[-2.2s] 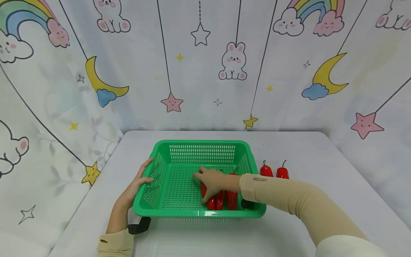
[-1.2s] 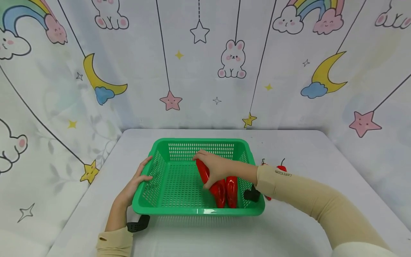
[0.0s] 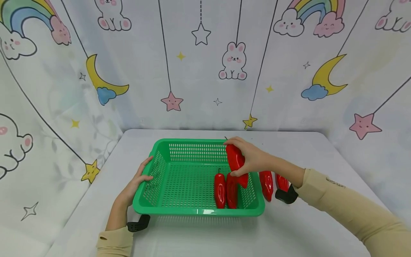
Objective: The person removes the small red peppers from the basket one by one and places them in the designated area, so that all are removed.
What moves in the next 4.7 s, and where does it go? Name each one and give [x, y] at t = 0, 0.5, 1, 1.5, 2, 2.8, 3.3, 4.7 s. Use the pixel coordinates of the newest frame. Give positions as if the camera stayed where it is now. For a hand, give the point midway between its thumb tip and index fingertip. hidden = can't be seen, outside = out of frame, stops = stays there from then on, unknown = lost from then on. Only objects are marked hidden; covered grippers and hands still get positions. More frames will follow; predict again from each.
red chili pepper: [236, 164] [250, 162] [261, 160] [271, 160] [283, 160] [301, 164] [305, 169] [293, 186]
right hand: [228, 159] [242, 156] [254, 155] [265, 154] [276, 153] [296, 157] [300, 163] [288, 179]

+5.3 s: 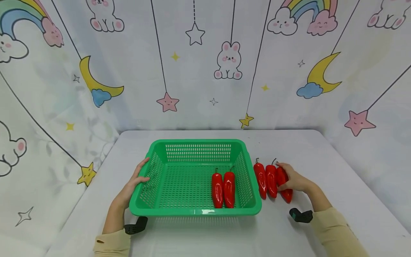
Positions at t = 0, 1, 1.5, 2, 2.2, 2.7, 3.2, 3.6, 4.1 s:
right hand: [279, 178] [280, 171] [280, 160] [272, 153] [268, 152] [256, 150] [242, 152] [230, 157] [217, 171]

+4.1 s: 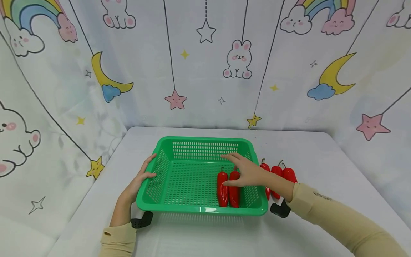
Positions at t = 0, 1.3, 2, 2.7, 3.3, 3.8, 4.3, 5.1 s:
red chili pepper: [223, 189] [222, 190] [222, 191] [222, 190] [223, 189] [226, 186] [231, 180] [249, 170]
right hand: [223, 170] [214, 189] [215, 191] [217, 191] [216, 187] [219, 183] [223, 176] [241, 164]

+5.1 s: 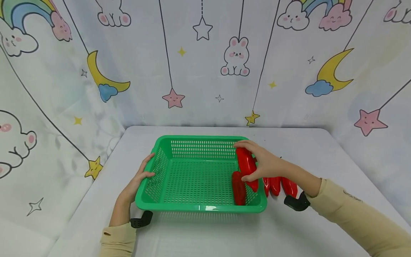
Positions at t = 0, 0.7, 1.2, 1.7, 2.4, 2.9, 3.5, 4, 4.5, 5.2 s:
red chili pepper: [247, 168] [271, 164] [282, 163] [294, 165] [303, 166] [303, 169] [300, 176] [300, 176] [299, 179] [297, 179]
right hand: [239, 162] [264, 160] [274, 158] [286, 160] [296, 160] [297, 163] [294, 171] [294, 170] [292, 173] [289, 175]

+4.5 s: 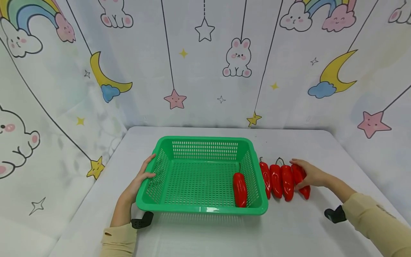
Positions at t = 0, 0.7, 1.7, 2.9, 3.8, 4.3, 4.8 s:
right hand: [294, 175] [291, 177] [296, 166] [279, 159] [261, 157] [252, 158] [241, 162]

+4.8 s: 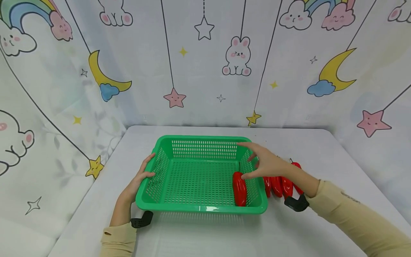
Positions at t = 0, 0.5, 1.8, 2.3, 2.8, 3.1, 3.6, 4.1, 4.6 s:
red chili pepper: [240, 188] [240, 188] [239, 191] [238, 192] [236, 192] [234, 190] [231, 184] [235, 177] [240, 172]
right hand: [241, 161] [234, 166] [225, 187] [226, 192] [227, 194] [224, 191] [222, 182] [225, 174] [230, 168]

